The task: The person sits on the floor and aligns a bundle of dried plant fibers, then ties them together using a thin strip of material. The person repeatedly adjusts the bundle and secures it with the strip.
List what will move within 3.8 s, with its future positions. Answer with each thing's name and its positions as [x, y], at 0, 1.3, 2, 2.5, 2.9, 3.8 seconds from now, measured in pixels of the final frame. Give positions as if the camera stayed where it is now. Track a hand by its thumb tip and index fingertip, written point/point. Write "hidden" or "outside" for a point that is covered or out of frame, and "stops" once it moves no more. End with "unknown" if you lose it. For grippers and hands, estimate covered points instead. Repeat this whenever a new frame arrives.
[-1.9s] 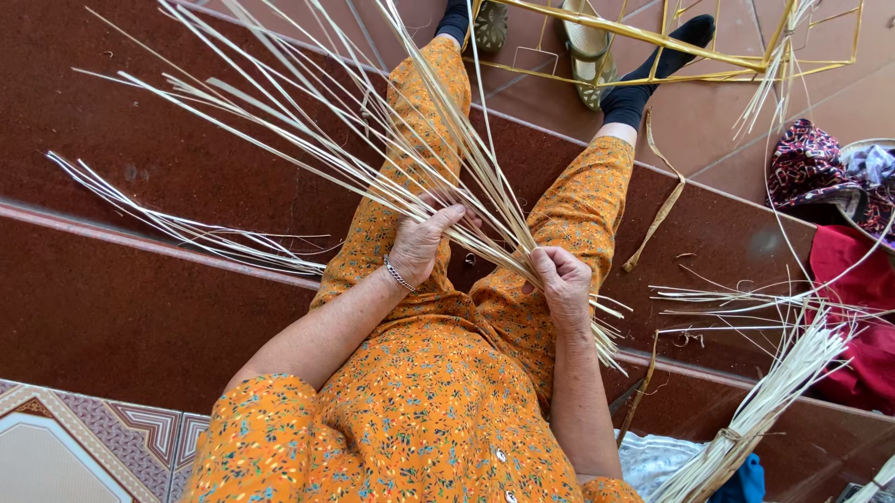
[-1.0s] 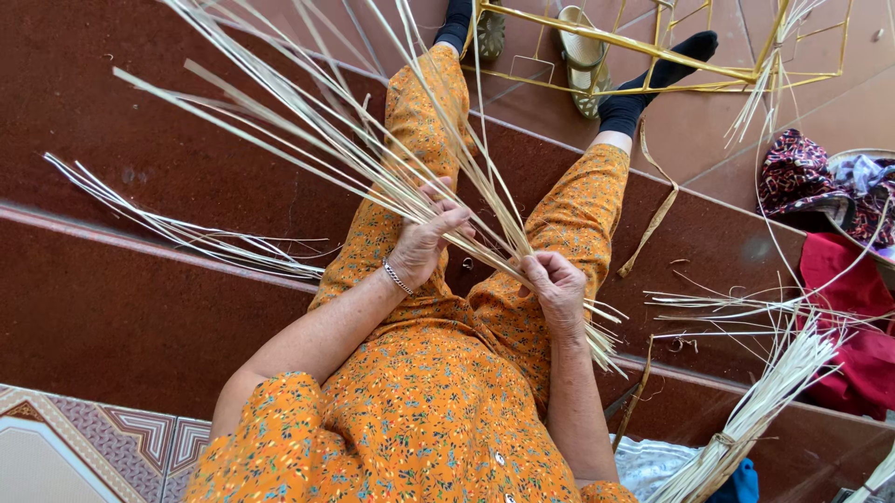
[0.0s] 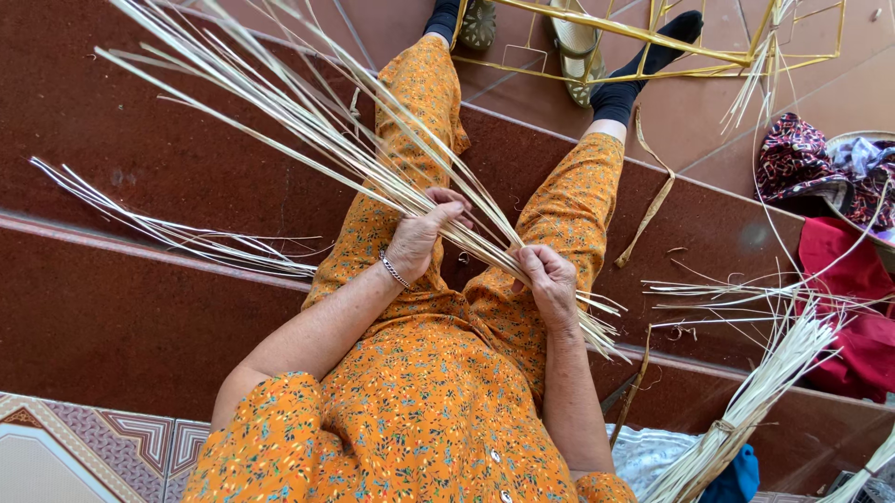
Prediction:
bundle of pale dried fibers: [403, 190] [404, 192] [419, 178] [454, 190] [439, 206] [470, 234]
left hand: [460, 205]/[460, 201] [466, 204]/[470, 194] [468, 198]/[460, 184] [449, 202]/[463, 159] [421, 169]/[437, 141] [446, 201]/[484, 191]
right hand: [524, 251]/[514, 255] [521, 255]/[515, 260] [505, 263]/[508, 250] [560, 297]/[565, 281] [566, 307]/[569, 295] [454, 204]/[495, 175]

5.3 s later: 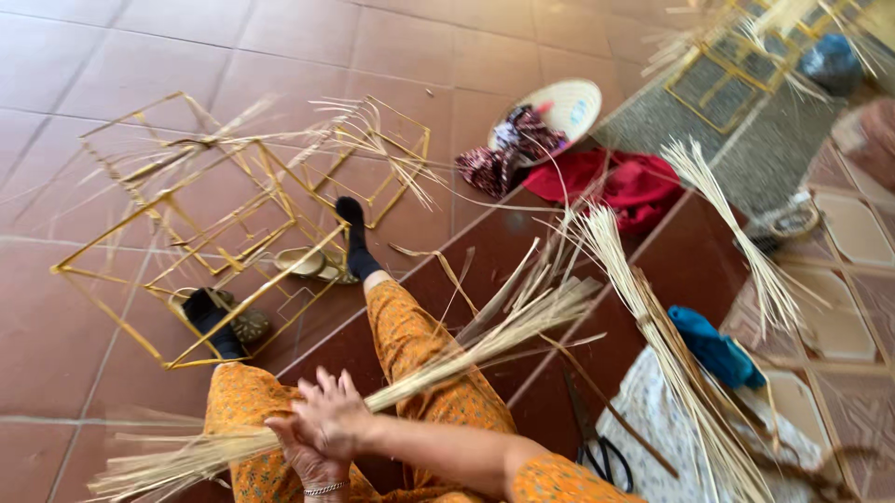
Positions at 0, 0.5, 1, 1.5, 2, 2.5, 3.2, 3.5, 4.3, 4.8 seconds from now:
bundle of pale dried fibers: [357, 407] [389, 409] [368, 421] [357, 386] [343, 405] [306, 412] [283, 429] [254, 428] [252, 454] [232, 459]
left hand: [267, 424]/[299, 385] [272, 446]/[294, 399] [271, 442]/[312, 394] [234, 421]/[273, 369] [227, 444]/[280, 386] [255, 415]/[285, 394] [251, 415]/[282, 373] [254, 422]/[309, 376] [225, 450]/[271, 392] [244, 433]/[283, 384]
right hand: [290, 432]/[291, 399] [299, 444]/[298, 411] [313, 438]/[301, 422] [283, 415]/[273, 392] [270, 456]/[262, 413] [256, 408]/[247, 367] [297, 431]/[297, 400] [270, 394]/[273, 359] [249, 451]/[261, 416] [261, 441]/[256, 411]

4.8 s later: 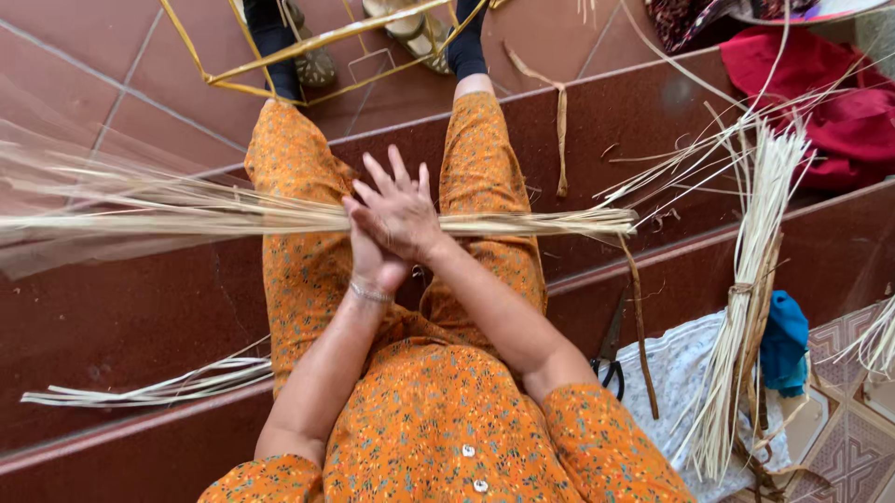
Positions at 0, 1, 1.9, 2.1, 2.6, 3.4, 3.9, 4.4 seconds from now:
bundle of pale dried fibers: [322, 219] [276, 224] [278, 211] [276, 199] [269, 191] [291, 206] [307, 201] [243, 188]
left hand: [341, 205]/[388, 180] [347, 187]/[387, 161] [311, 217]/[366, 177] [317, 210]/[383, 180] [328, 204]/[399, 178] [329, 191]/[365, 177] [390, 186]/[431, 175] [377, 194]/[436, 172]
right hand: [352, 220]/[354, 189] [355, 232]/[368, 180] [336, 248]/[345, 201] [359, 196]/[366, 187] [360, 187]/[372, 168] [420, 251]/[425, 194] [418, 231]/[424, 212] [405, 189]/[412, 143]

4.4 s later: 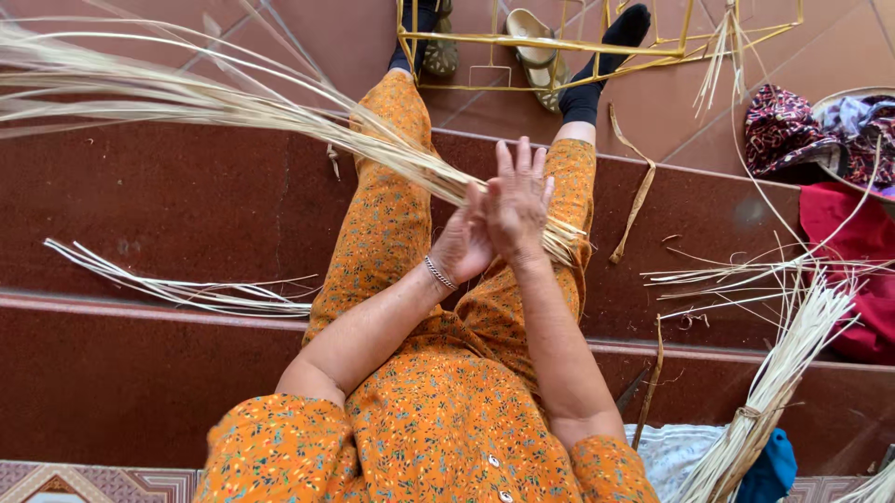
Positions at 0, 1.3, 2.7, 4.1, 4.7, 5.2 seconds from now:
bundle of pale dried fibers: [343, 137] [393, 136] [448, 242] [505, 205] [487, 218] [419, 233]
left hand: [462, 182]/[514, 183] [433, 178]/[470, 132] [436, 253]/[418, 166] unknown
right hand: [488, 187]/[502, 150] [457, 197]/[476, 210] [601, 267]/[612, 263] [637, 254]/[635, 255] [622, 253]/[628, 245] [531, 255]/[554, 220]

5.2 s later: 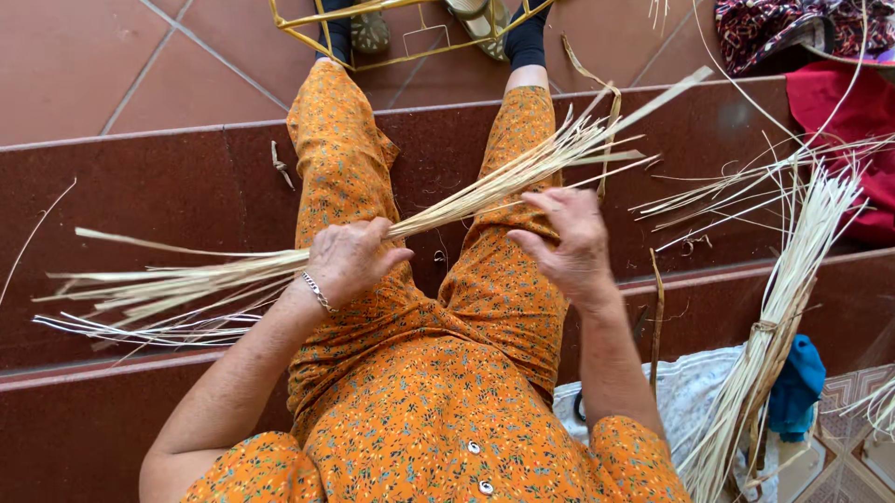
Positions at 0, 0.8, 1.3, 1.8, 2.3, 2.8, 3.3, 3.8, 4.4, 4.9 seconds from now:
bundle of pale dried fibers: [392, 232] [406, 228] [417, 239] [422, 233] [454, 223] [456, 215] [451, 214] [451, 214] [455, 227] [454, 212]
left hand: [406, 250]/[381, 239] [405, 239]/[399, 234] [404, 244]/[409, 232] [412, 246]/[408, 240] [411, 255]/[406, 247] [410, 249]/[405, 241] [409, 242]/[403, 233] [409, 241]/[402, 230] [409, 243]/[405, 238] [395, 237]/[392, 241]
right hand: [508, 240]/[527, 198] [581, 205]/[566, 215] [453, 227]/[462, 209] [592, 192]/[576, 204] [493, 219]/[483, 221] [507, 207]/[502, 212] [522, 196]/[507, 214] [501, 203]/[492, 219] [592, 212]/[587, 228] [603, 227]/[613, 218]

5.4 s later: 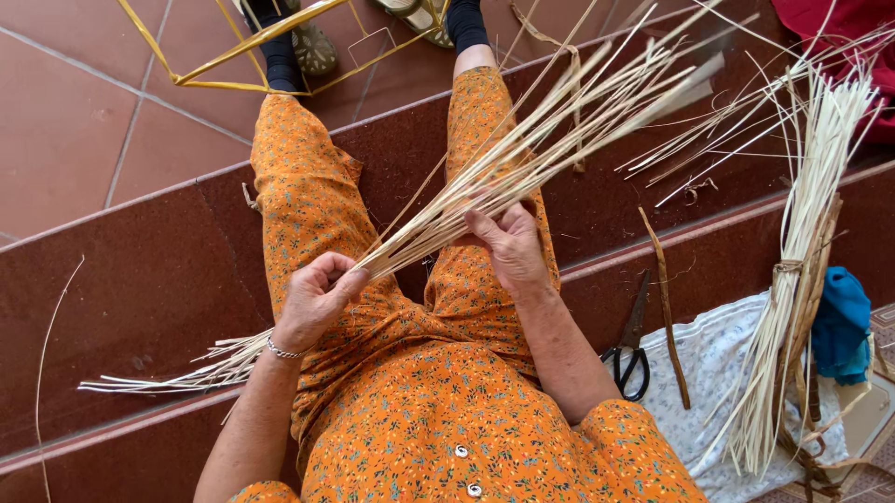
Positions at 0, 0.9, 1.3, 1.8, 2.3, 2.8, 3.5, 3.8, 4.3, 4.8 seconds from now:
bundle of pale dried fibers: [434, 224] [395, 228] [383, 236] [397, 228] [390, 214] [401, 211] [401, 201] [398, 200] [395, 201] [408, 206]
thin tan tying strip: hidden hidden hidden hidden hidden [592, 150] [599, 164] [602, 164] [615, 187] [595, 191]
left hand: [360, 273]/[359, 275] [351, 259]/[350, 270] [345, 258]/[348, 269] [358, 268]/[352, 259] [343, 262]/[352, 276] [337, 272]/[347, 289] [327, 273]/[339, 290] [322, 274]/[333, 291] [321, 274]/[330, 290] [340, 285]/[342, 283]
right hand: [474, 214]/[468, 196] [444, 239]/[457, 232] [404, 235]/[420, 216] [447, 205]/[444, 213] [575, 189]/[607, 165] [514, 202]/[511, 202] [555, 175]/[539, 185] [557, 188]/[544, 208] [550, 204]/[540, 217] [542, 203]/[531, 198]

